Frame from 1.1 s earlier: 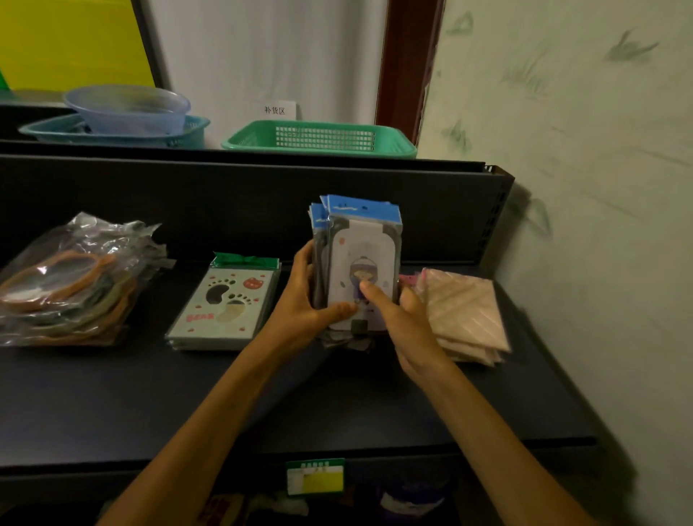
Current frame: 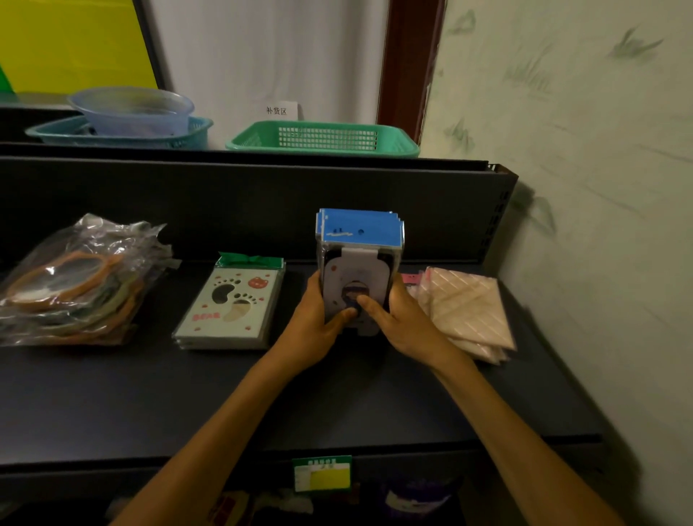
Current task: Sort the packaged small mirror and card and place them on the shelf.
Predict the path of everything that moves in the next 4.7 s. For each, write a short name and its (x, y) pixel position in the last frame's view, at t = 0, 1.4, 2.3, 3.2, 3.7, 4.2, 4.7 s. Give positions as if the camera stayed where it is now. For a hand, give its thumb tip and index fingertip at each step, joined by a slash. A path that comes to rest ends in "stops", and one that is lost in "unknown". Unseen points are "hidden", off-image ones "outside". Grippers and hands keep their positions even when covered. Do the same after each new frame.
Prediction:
stack of packaged cartoon mirrors with blue headers: (358, 275) (335, 296) (341, 302) stops
stack of packaged pink quilted mirrors: (465, 311) (449, 307) (455, 305) (490, 286) (488, 287) (463, 307) (463, 307)
left hand: (351, 308)/(337, 263) (402, 305)/(385, 267) (461, 307)/(430, 289) (479, 316)/(452, 252) (481, 317)/(445, 262) (465, 316)/(428, 297) (468, 311)/(427, 291)
right hand: (358, 296)/(369, 264) (444, 314)/(451, 296) (463, 309)/(483, 291) (489, 299)/(504, 267) (490, 299)/(509, 274) (471, 299)/(481, 299) (470, 309)/(498, 289)

